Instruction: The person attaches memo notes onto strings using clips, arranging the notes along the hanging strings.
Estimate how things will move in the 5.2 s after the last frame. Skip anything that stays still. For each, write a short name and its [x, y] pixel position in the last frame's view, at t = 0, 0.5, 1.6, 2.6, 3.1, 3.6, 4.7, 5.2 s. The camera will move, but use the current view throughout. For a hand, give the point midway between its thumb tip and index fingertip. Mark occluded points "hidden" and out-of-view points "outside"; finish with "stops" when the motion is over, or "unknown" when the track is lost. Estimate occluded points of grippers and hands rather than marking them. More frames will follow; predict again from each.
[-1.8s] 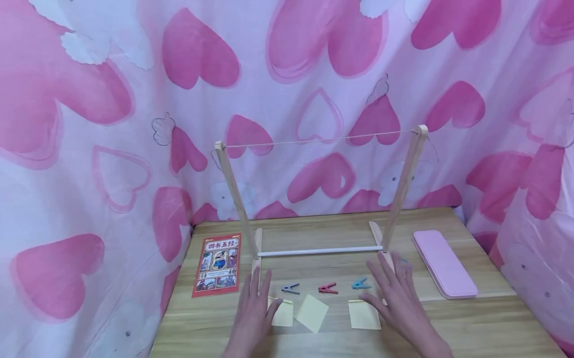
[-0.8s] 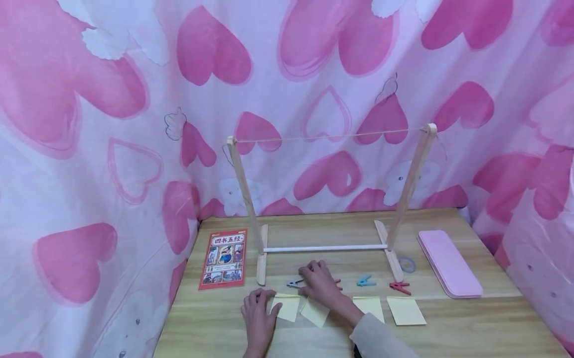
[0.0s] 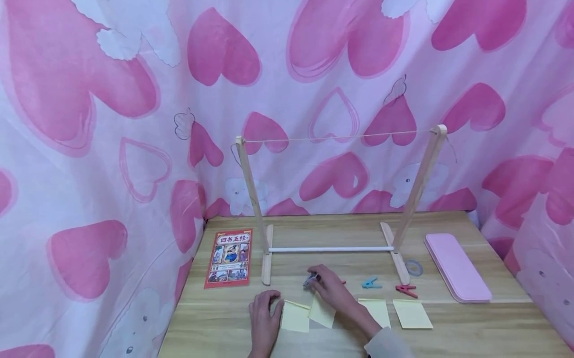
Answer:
yellow memo note: [296, 317] [296, 311] [289, 216] [284, 159] [284, 155] [282, 154] stops
gray clothespin: [310, 281] [318, 285] [320, 214] [289, 138] [286, 133] [283, 136] [280, 141] [280, 140]
left hand: [283, 302] [282, 307] [275, 201] [267, 145] [265, 143] [266, 141] [267, 144] [262, 153]
right hand: [309, 278] [320, 285] [323, 213] [295, 130] [289, 125] [285, 127] [282, 133] [278, 133]

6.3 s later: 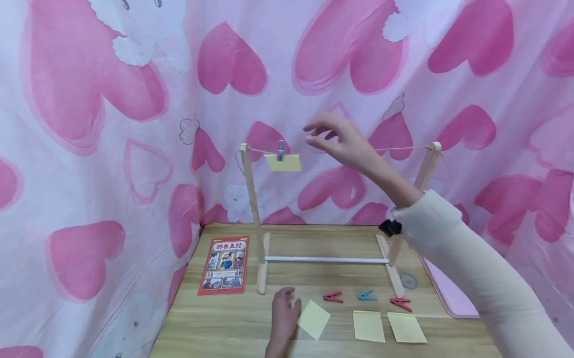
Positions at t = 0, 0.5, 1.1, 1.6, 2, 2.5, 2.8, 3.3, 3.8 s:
yellow memo note: [313, 319] [313, 319] [316, 319] [312, 316] [305, 311] [309, 314] [316, 279] [323, 198] [325, 176]
red clothespin: [333, 297] [333, 297] [333, 297] [333, 296] [335, 295] [345, 284] [349, 255] [347, 184] [335, 149]
left hand: [298, 298] [303, 323] [305, 329] [300, 324] [293, 317] [296, 311] [303, 275] [309, 193] [312, 171]
right hand: [308, 137] [341, 251] [340, 294] [340, 299] [337, 296] [346, 283] [351, 253] [354, 178] [341, 139]

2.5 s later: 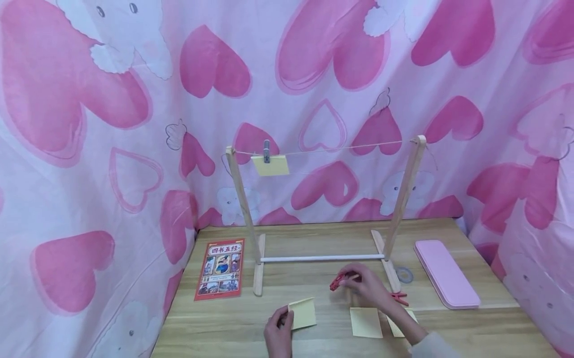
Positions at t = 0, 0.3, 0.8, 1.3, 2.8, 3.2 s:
yellow memo note: [303, 313] [308, 279] [308, 198] [310, 176] [307, 167] [308, 169]
red clothespin: [338, 281] [339, 253] [330, 183] [317, 148] [307, 149] [306, 150]
left hand: [293, 311] [297, 274] [298, 193] [299, 170] [296, 160] [295, 160]
right hand: [341, 281] [343, 251] [339, 176] [325, 138] [310, 141] [307, 145]

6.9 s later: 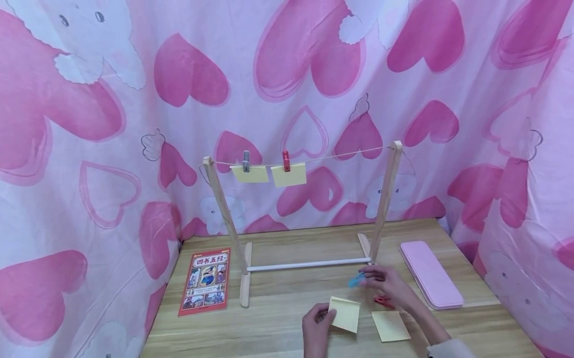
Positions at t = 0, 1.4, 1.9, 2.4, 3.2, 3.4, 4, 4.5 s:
yellow memo note: [344, 314] [330, 172] [327, 170] [328, 170] [328, 175] stops
light blue clothespin: [358, 279] [338, 150] [330, 153] [329, 152] [329, 158] stops
left hand: [336, 310] [318, 171] [316, 169] [317, 166] [316, 170] [318, 173] [318, 179] unknown
right hand: [364, 276] [345, 145] [338, 147] [337, 147] [331, 149] [329, 150] [353, 141] [405, 241]

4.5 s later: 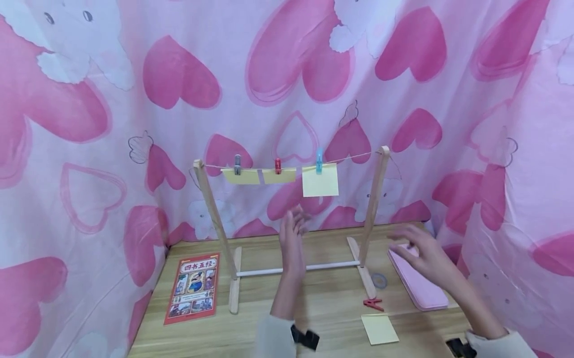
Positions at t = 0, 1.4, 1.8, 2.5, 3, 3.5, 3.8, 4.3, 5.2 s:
yellow memo note: [379, 329] [379, 329] [379, 329] [382, 330] [385, 323] [365, 265] [356, 231] [369, 199] [357, 175]
red clothespin: [373, 303] [374, 302] [375, 302] [376, 303] [390, 287] [396, 259] [399, 232] [398, 160] [364, 146]
right hand: [393, 243] [379, 301] [381, 303] [382, 306] [397, 289] [400, 263] [405, 233] [405, 160] [370, 143]

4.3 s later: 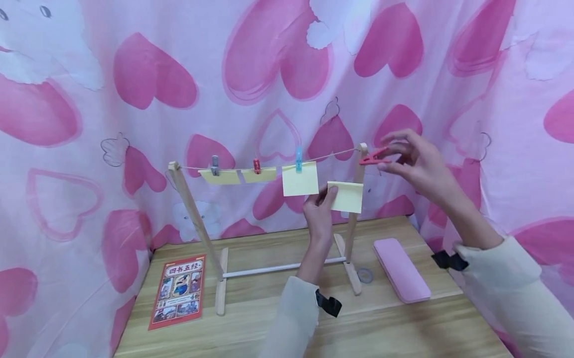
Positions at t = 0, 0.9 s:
yellow memo note: [346, 197] [336, 174]
red clothespin: [373, 158] [341, 144]
left hand: [335, 186] [314, 163]
right hand: [382, 158] [348, 141]

